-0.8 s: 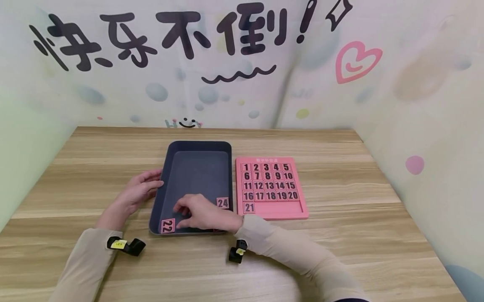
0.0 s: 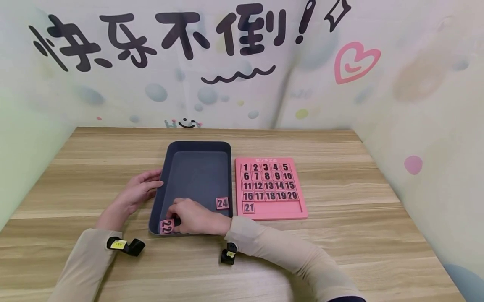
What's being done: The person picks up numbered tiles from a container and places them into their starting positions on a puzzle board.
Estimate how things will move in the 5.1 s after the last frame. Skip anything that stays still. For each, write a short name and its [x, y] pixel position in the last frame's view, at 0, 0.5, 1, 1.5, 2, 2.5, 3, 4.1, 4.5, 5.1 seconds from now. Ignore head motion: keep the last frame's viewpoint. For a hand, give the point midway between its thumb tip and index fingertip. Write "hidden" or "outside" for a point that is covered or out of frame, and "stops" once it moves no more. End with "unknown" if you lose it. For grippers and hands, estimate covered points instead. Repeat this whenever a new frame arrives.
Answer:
pink tile numbered 22: [167, 226] [176, 216] [217, 199] [243, 191] [250, 194] [251, 192] [260, 200] hidden hidden [261, 207]
right hand: [170, 226] [180, 215] [219, 198] [245, 192] [252, 194] [247, 194] [254, 200] [245, 202] [216, 212] [218, 223]

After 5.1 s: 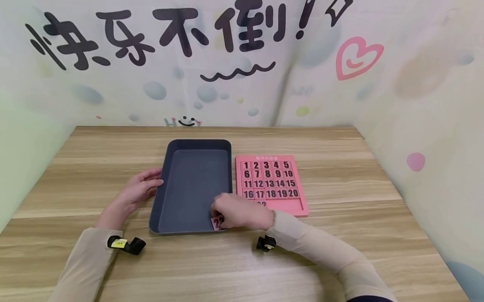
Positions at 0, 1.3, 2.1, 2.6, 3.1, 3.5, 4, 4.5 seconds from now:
pink tile numbered 23: [218, 221] [275, 203] [273, 204] stops
right hand: [219, 221] [272, 206] [272, 205] [239, 187] [213, 197] [215, 201] [214, 196] unknown

